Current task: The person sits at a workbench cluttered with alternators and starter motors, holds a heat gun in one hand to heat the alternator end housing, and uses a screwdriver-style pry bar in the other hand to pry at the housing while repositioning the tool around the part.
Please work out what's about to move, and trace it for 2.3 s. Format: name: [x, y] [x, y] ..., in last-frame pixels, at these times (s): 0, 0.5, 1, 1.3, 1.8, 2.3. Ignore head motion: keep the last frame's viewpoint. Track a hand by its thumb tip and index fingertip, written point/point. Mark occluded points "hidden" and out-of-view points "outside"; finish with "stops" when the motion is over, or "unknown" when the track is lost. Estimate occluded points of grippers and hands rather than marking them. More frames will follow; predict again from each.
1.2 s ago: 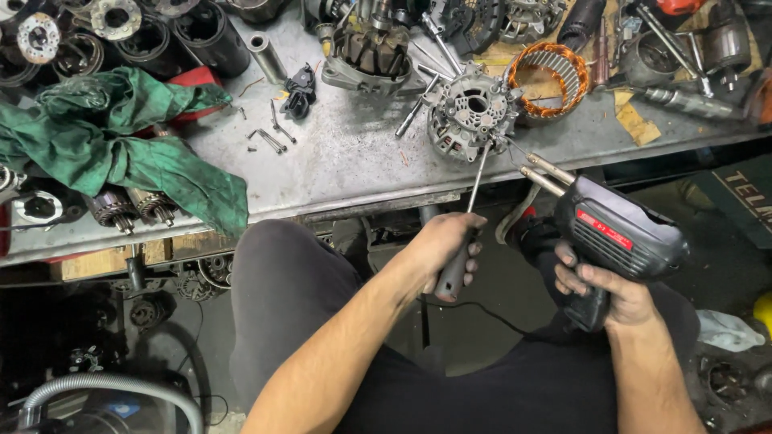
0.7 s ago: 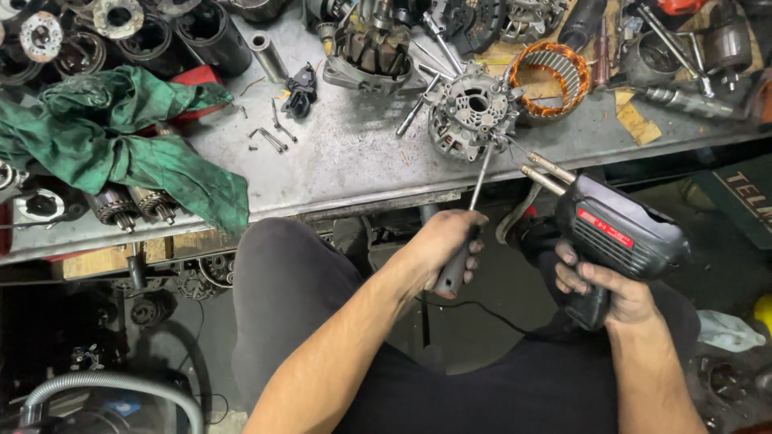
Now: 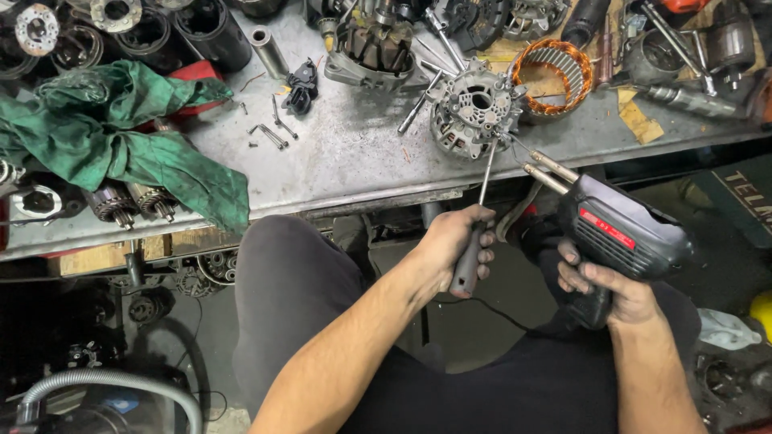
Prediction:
black soldering gun with red label: [618, 231] [618, 230] [623, 230] [624, 231] [608, 237] [596, 235]
screwdriver with dark handle: [478, 221] [477, 220] [477, 219] [463, 215] [395, 189] [409, 194]
left hand: [486, 212]/[489, 227] [485, 212]/[489, 228] [486, 213]/[489, 229] [474, 221]/[469, 232] [400, 207]/[383, 206] [411, 210]/[393, 201]
right hand: [589, 276]/[578, 226] [589, 276]/[581, 224] [594, 278]/[584, 222] [598, 278]/[588, 220] [574, 281]/[565, 234] [569, 281]/[560, 231]

